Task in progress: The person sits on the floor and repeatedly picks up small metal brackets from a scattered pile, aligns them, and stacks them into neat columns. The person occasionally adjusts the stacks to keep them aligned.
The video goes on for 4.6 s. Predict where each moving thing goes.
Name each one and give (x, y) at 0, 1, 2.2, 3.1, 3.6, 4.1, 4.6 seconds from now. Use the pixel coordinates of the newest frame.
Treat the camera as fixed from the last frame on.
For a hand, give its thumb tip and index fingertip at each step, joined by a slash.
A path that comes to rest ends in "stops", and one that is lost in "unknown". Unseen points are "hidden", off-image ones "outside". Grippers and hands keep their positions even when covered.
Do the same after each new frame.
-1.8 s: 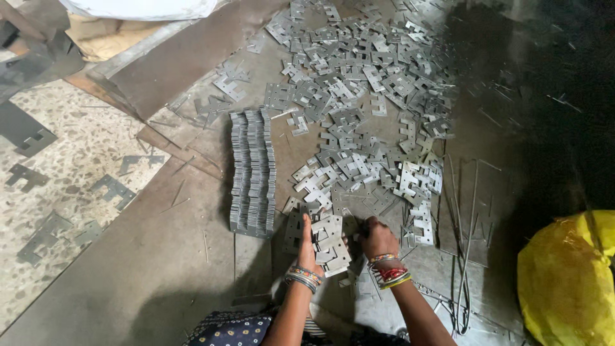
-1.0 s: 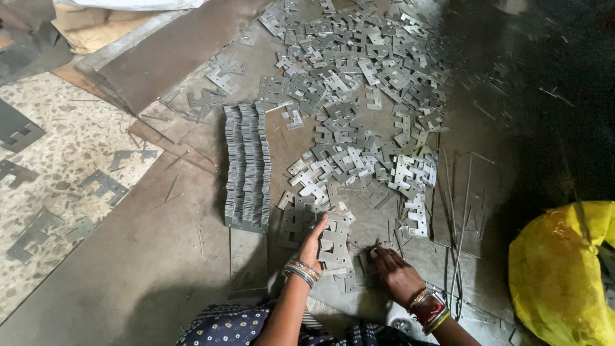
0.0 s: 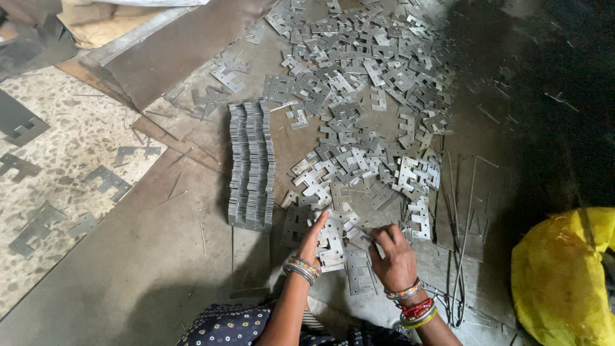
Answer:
bunch of E-shaped metal plates: (331, 243) (323, 237) (328, 239) (325, 242) (329, 242) (334, 242) (358, 287)
left hand: (322, 212)/(332, 217) (320, 222)/(327, 220) (309, 214)/(336, 223) (300, 213)/(332, 220) (316, 214)/(332, 218) (351, 242)/(347, 228) (347, 300)/(344, 275)
right hand: (373, 244)/(376, 232) (364, 231)/(370, 222) (368, 237)/(374, 221) (347, 292)/(345, 273) (373, 260)/(375, 242) (355, 298)/(357, 271) (356, 305)/(369, 268)

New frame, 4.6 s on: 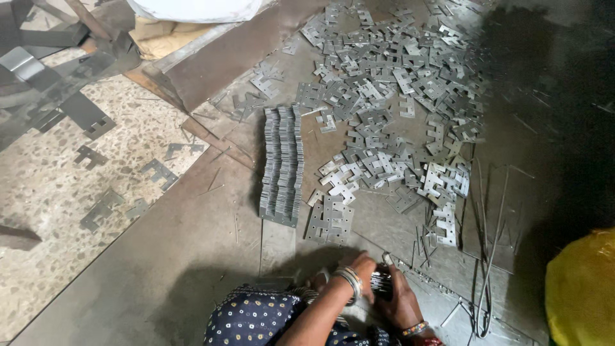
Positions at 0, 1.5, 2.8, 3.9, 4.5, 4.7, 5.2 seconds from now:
bunch of E-shaped metal plates: (381, 282) (296, 243) (284, 230) (280, 227) hidden hidden hidden
left hand: (370, 294)/(368, 270) (281, 255)/(286, 229) (279, 240)/(255, 201) (282, 240)/(256, 196) (282, 239)/(258, 193) (278, 241)/(265, 189) (332, 191)/(327, 179)
right hand: (378, 299)/(392, 263) (306, 262)/(309, 229) (293, 239)/(306, 209) (296, 241)/(294, 215) (312, 231)/(320, 200) (321, 220)/(324, 194) (384, 215)/(391, 194)

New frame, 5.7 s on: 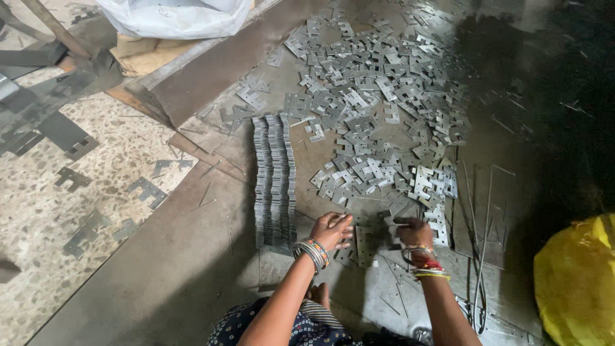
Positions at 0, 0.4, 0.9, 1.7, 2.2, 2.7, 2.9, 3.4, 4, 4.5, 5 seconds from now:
bunch of E-shaped metal plates: hidden (336, 221) (333, 230) (333, 227) (335, 228) (318, 222) (322, 218) (314, 210) (315, 209) (330, 216) (331, 215)
left hand: (351, 216)/(350, 219) (328, 194)/(349, 207) (330, 192)/(351, 203) (331, 200)/(336, 207) (320, 196)/(345, 205) (315, 203)/(316, 205) (308, 189)/(329, 206) (304, 185)/(314, 192) (303, 189)/(316, 192) (314, 190)/(328, 193) (318, 189)/(327, 191)
right hand: (397, 226)/(395, 217) (374, 227)/(376, 220) (374, 238)/(374, 220) (364, 249)/(349, 234) (378, 244)/(370, 228) (377, 243)/(374, 227) (361, 211)/(358, 191) (347, 195)/(343, 183) (352, 227)/(347, 208) (373, 209)/(373, 201) (370, 221)/(376, 211)

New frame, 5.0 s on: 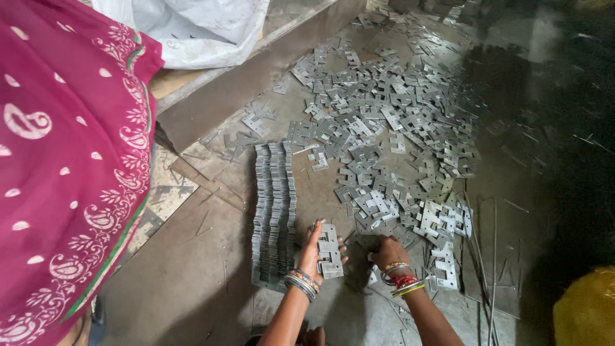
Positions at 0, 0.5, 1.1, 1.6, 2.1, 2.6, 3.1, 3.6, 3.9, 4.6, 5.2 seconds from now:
bunch of E-shaped metal plates: (330, 251) (328, 253) (328, 246) (343, 253) (342, 266) (341, 268) (349, 267) (352, 264) (344, 264) (341, 259) (339, 261)
left hand: (317, 223)/(326, 224) (314, 222)/(335, 236) (322, 229)/(329, 228) (321, 224)/(342, 232) (338, 239)/(347, 245) (335, 245)/(345, 248) (351, 246)/(349, 246) (361, 248)/(355, 244) (354, 247)/(344, 243) (345, 240)/(343, 240) (324, 230)/(345, 240)
right hand: (371, 255)/(377, 244) (367, 248)/(368, 234) (362, 263)/(377, 253) (380, 240)/(382, 230) (449, 230)/(456, 230) (476, 231)/(478, 227) (462, 217)/(461, 215) (426, 260)/(421, 246) (403, 256)/(399, 250) (408, 263)/(409, 255) (373, 245)/(390, 242)

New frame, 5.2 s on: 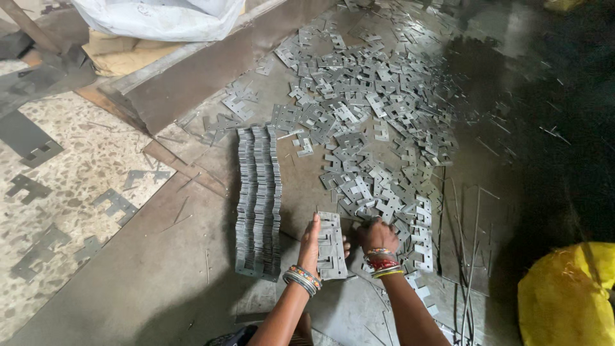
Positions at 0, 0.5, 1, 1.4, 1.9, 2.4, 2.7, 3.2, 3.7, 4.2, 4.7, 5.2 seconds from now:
left hand: (315, 215)/(335, 225) (312, 211)/(325, 222) (325, 219)/(331, 227) (306, 214)/(337, 229) (316, 215)/(336, 227) (311, 214)/(340, 233) (318, 220)/(338, 232) (330, 221)/(343, 232) (294, 219)/(332, 223) (311, 218)/(338, 221) (305, 221)/(327, 219) (311, 218)/(335, 223)
right hand: (359, 230)/(375, 226) (380, 219)/(379, 206) (396, 231)/(411, 233) (373, 251)/(386, 231) (374, 250)/(392, 248) (406, 270)/(414, 256) (414, 290)/(423, 282) (398, 240)/(397, 227) (391, 257)/(387, 236) (378, 240)/(379, 237) (422, 246)/(420, 234) (404, 247)/(413, 244)

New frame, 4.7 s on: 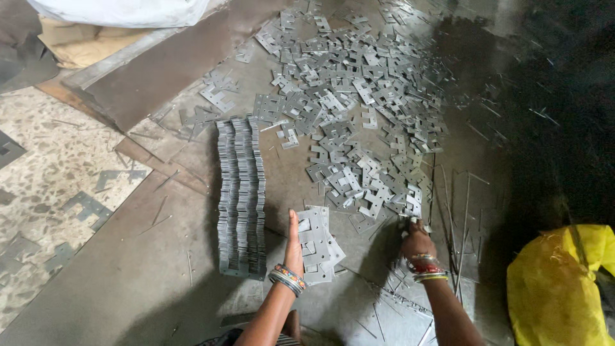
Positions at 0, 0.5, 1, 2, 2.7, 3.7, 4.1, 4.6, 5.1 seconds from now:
E-shaped metal plate: hidden hidden hidden hidden hidden hidden hidden (360, 239) (363, 227)
left hand: (287, 216)/(311, 214) (293, 214)/(319, 217) (312, 222)/(321, 222) (317, 233)/(319, 230) (297, 218)/(304, 216) (295, 216)/(315, 220) (314, 230)/(319, 227) (303, 228)/(309, 223) (303, 227)/(310, 223)
right hand: (408, 238)/(407, 226) (390, 239)/(400, 236) (376, 243)/(381, 227) (387, 199)/(394, 183) (375, 230)/(385, 220) (353, 239)/(348, 226) (350, 237)/(359, 233) (363, 231)/(366, 216) (375, 228)/(375, 218)

